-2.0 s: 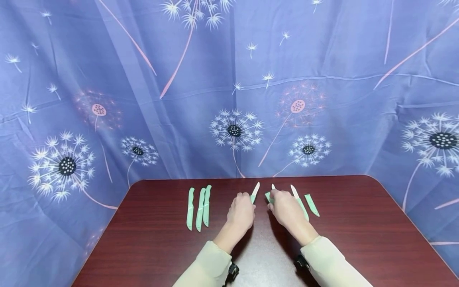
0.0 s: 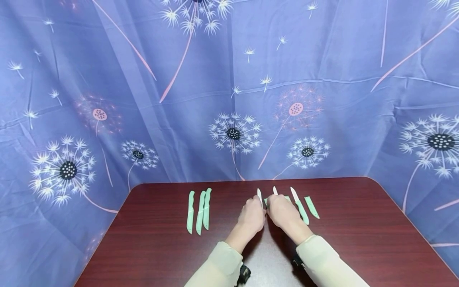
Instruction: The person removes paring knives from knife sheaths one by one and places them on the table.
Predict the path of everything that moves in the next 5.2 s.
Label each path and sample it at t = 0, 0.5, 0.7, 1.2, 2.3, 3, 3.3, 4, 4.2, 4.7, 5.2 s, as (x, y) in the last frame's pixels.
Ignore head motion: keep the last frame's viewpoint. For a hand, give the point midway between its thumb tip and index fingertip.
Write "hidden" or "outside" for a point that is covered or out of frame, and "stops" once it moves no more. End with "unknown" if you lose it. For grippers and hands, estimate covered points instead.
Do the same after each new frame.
green-handled paring knife: (207, 204) (207, 204) (207, 204) (207, 204) (210, 203) (217, 204) (218, 203) (225, 197) (227, 197) (237, 200) (245, 207)
green knife sheath: (206, 218) (206, 218) (206, 218) (206, 218) (213, 218) (222, 210) (221, 210) (231, 203) (235, 203) (246, 204) (254, 209)
left hand: (264, 208) (253, 205) (244, 201) (215, 186) (212, 187) (213, 188) (213, 187) (220, 182) (222, 182) (227, 188) (236, 199)
right hand: (273, 211) (266, 211) (259, 211) (251, 216) (232, 222) (229, 217) (228, 216) (238, 210) (242, 209) (254, 208) (261, 211)

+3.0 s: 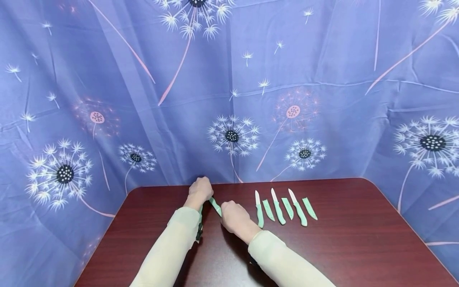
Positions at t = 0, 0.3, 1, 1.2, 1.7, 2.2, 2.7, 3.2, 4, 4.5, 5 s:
green-handled paring knife: (216, 206) (217, 205) (224, 198) (226, 198) (235, 201) (244, 209) (250, 212) (252, 215) stops
green knife sheath: (220, 212) (220, 212) (229, 205) (233, 205) (245, 206) (253, 210) (260, 212) (262, 215) stops
left hand: (211, 190) (211, 189) (218, 184) (220, 184) (226, 190) (235, 201) (244, 210) (249, 217) stops
right hand: (227, 219) (227, 219) (237, 212) (241, 211) (253, 210) (260, 213) (266, 214) (269, 216) stops

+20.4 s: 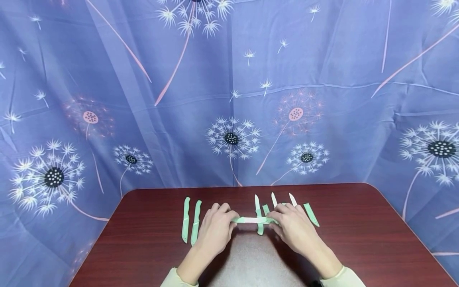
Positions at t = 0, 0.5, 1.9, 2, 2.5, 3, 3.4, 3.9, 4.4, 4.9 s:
green-handled paring knife: (245, 220) (244, 219) (242, 219) (242, 218) (239, 217) (236, 210) (236, 208) (235, 206) (238, 208) (239, 210)
green knife sheath: (269, 221) (270, 221) (271, 220) (271, 219) (275, 217) (272, 213) (262, 209) (252, 209) (249, 209) (245, 209)
left hand: (240, 221) (239, 221) (238, 221) (238, 220) (235, 219) (233, 215) (235, 212) (236, 212) (239, 210) (242, 213)
right hand: (271, 221) (271, 221) (273, 221) (274, 221) (277, 218) (275, 216) (266, 214) (256, 214) (253, 211) (248, 213)

